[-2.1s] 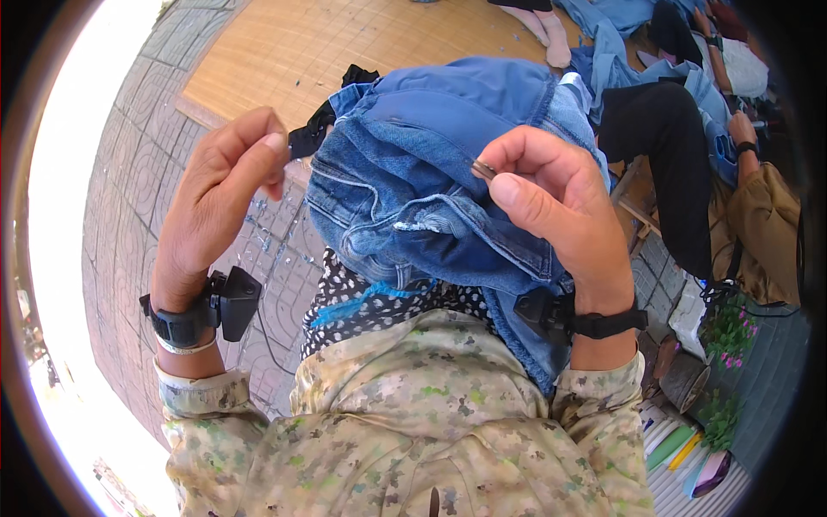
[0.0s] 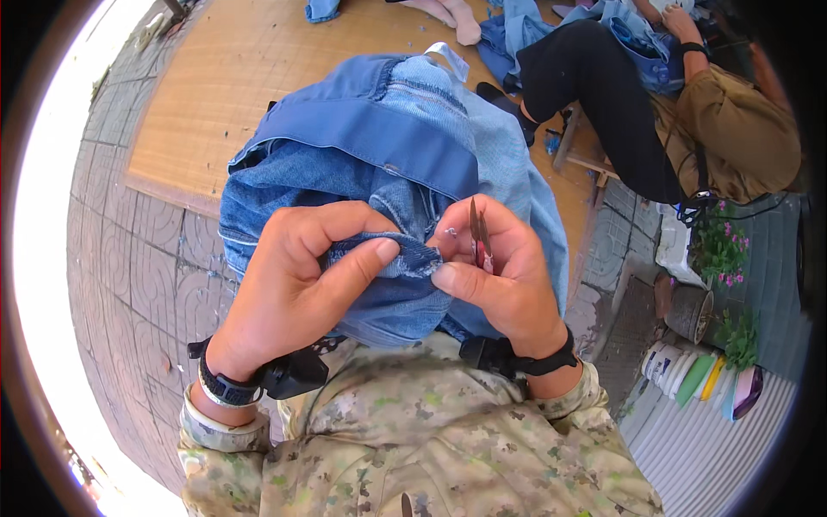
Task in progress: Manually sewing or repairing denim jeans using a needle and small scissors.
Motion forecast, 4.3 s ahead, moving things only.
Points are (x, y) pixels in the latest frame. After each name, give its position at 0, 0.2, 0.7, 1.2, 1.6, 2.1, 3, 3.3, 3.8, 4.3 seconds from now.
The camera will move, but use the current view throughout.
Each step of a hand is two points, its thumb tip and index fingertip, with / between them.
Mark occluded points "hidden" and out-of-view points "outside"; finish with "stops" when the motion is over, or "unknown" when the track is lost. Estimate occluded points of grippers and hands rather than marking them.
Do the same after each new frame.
blue denim jeans: (394, 187) (388, 187) (373, 191) stops
small red-handled thread snips: (481, 242) (472, 248) (445, 272) (474, 244) (456, 239) (450, 244) (424, 242) (415, 244) stops
left hand: (389, 254)/(387, 254) (385, 233)/(377, 258) (388, 240)/(378, 268) (381, 263)/(399, 242) (394, 281)/(390, 260) (399, 280)/(400, 252) (374, 257)/(384, 235) (376, 263)/(389, 239) unknown
right hand: (436, 272)/(440, 227) (428, 283)/(429, 245) (425, 268)/(421, 251) (423, 251)/(433, 244) (417, 249)/(423, 243) (408, 241)/(422, 242) (410, 257)/(416, 235) (413, 255)/(417, 243) stops

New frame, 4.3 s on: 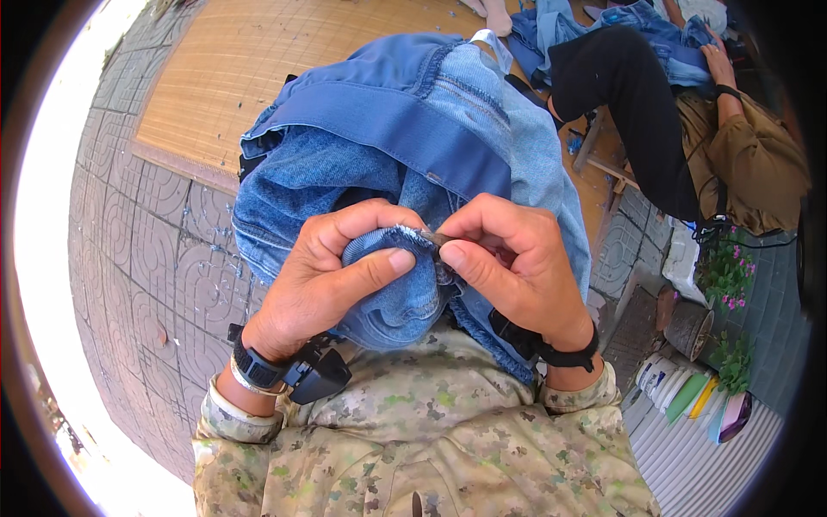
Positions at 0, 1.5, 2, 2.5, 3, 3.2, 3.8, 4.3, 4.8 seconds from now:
blue denim jeans: (410, 178) hidden hidden (413, 180) (415, 183) (416, 184) (416, 186) (417, 188) (404, 197)
small red-handled thread snips: (443, 240) (448, 241) (446, 237) (449, 243) (450, 244) (448, 245) (517, 215) (509, 227) (552, 206)
right hand: (443, 253)/(450, 241) (441, 253)/(447, 246) (451, 244)/(447, 239) (443, 255)/(446, 243) (448, 255)/(446, 245) (443, 260)/(442, 247) (519, 204)/(491, 190) (471, 246)/(477, 196) (503, 204)/(497, 197)

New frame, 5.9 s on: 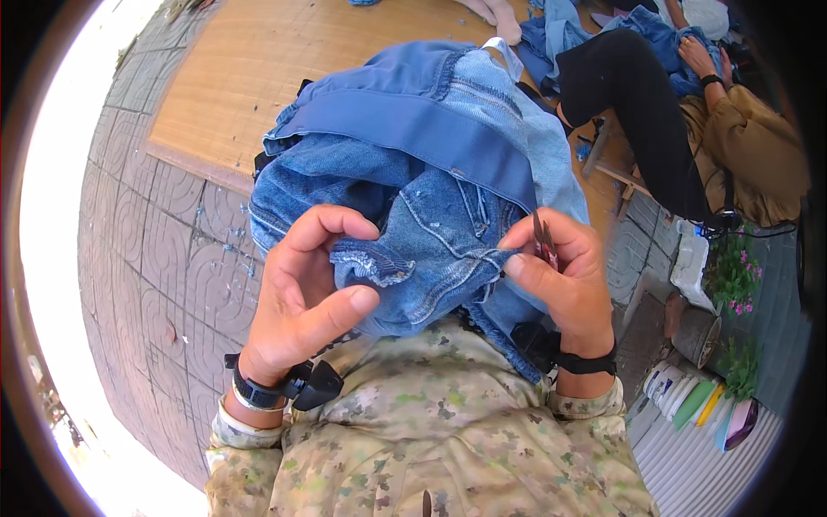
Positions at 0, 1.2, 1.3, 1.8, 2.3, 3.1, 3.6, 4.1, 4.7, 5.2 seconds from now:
blue denim jeans: (416, 190) (399, 196) (404, 195) (406, 196) (389, 191) (395, 189) (395, 190) (404, 189) stops
small red-handled thread snips: (544, 243) (466, 299) (460, 295) (517, 300) (455, 228) (451, 199) (445, 198) (481, 208) (508, 170) (514, 267)
left hand: (370, 295)/(367, 227) (389, 300)/(407, 258) (376, 286)/(392, 246) (330, 225)/(342, 223) (321, 231)/(342, 244) (364, 301)/(381, 259) (357, 309)/(381, 268) (374, 283)/(343, 244) (381, 333)/(372, 327) (405, 356)/(375, 353)
right hand: (505, 261)/(504, 251) (440, 293)/(457, 251) (428, 305)/(435, 260) (461, 320)/(471, 251) (414, 241)/(411, 213) (414, 214)/(411, 196) (403, 208)/(404, 196) (428, 236)/(436, 222) (465, 185)/(467, 177) (469, 267)/(473, 246)

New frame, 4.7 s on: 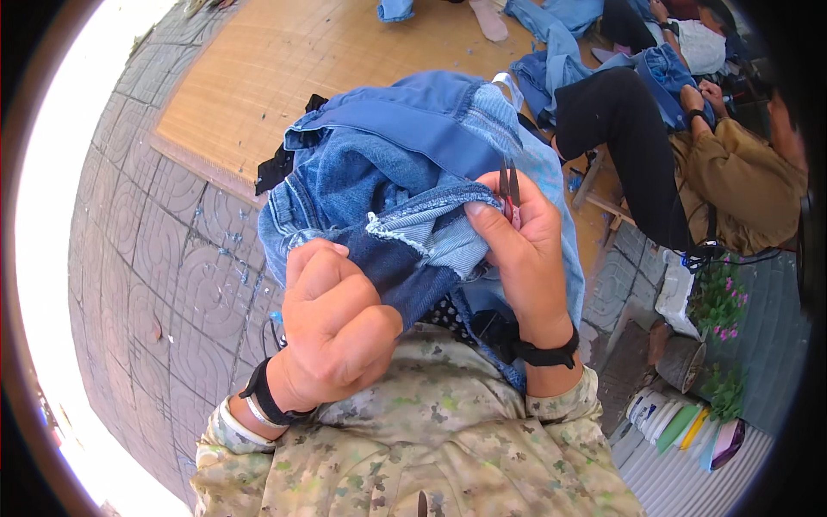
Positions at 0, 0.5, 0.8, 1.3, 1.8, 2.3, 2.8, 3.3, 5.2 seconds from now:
blue denim jeans: (420, 200) (420, 205) (422, 211) (418, 209) (407, 226) (510, 472) (506, 411) (479, 434) (423, 261)
small red-handled thread snips: (509, 194) (510, 280) (454, 369) (478, 200) (630, 307) hidden (679, 338) (680, 373) (466, 177)
left hand: (386, 334)/(380, 326) (405, 359)/(379, 353) (310, 240)/(287, 220) (326, 233)/(308, 205) (312, 142)/(319, 103) outside/(405, 507) (416, 464)/(423, 448) (349, 459)/(368, 437) (395, 225)/(405, 193)
right hand: (471, 205)/(473, 199) (469, 279)/(474, 261) (443, 373)/(439, 347) (477, 209)/(475, 173) (582, 295)/(581, 278) unknown

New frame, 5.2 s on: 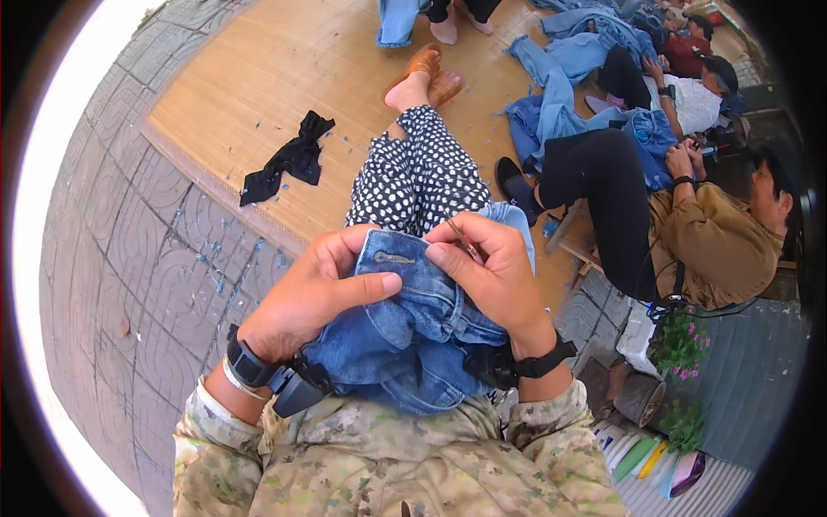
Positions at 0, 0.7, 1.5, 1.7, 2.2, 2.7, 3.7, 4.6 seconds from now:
blue denim jeans: (420, 317) (409, 284) (402, 272) (402, 266) (407, 284) (402, 292) (412, 299) (412, 298)
small red-handled thread snips: (465, 243) (508, 260) (510, 235) (399, 325) (459, 336) (428, 328) (417, 326) (416, 325)
left hand: (400, 284)/(409, 252) (342, 210)/(322, 174) (354, 286)/(336, 274) (361, 288)/(349, 272) (362, 276)/(371, 255) (364, 309)/(362, 287) (369, 332)/(378, 310) (365, 330)/(373, 308)
right hand: (428, 254)/(438, 250) (485, 265)/(494, 235) (472, 230)/(478, 203) (405, 327)/(389, 295) (453, 342)/(448, 325) (400, 350)/(408, 292) (425, 341)/(422, 303) (419, 337)/(418, 305)

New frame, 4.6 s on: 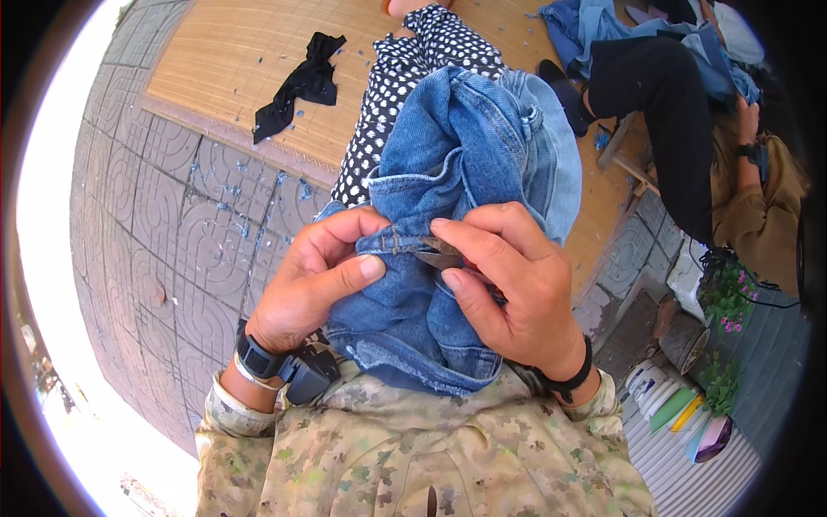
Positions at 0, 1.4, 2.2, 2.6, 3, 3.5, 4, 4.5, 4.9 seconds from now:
right hand: (453, 273)/(448, 230) (452, 274)/(450, 230) (451, 276)/(450, 232) (445, 270)/(447, 229) stops

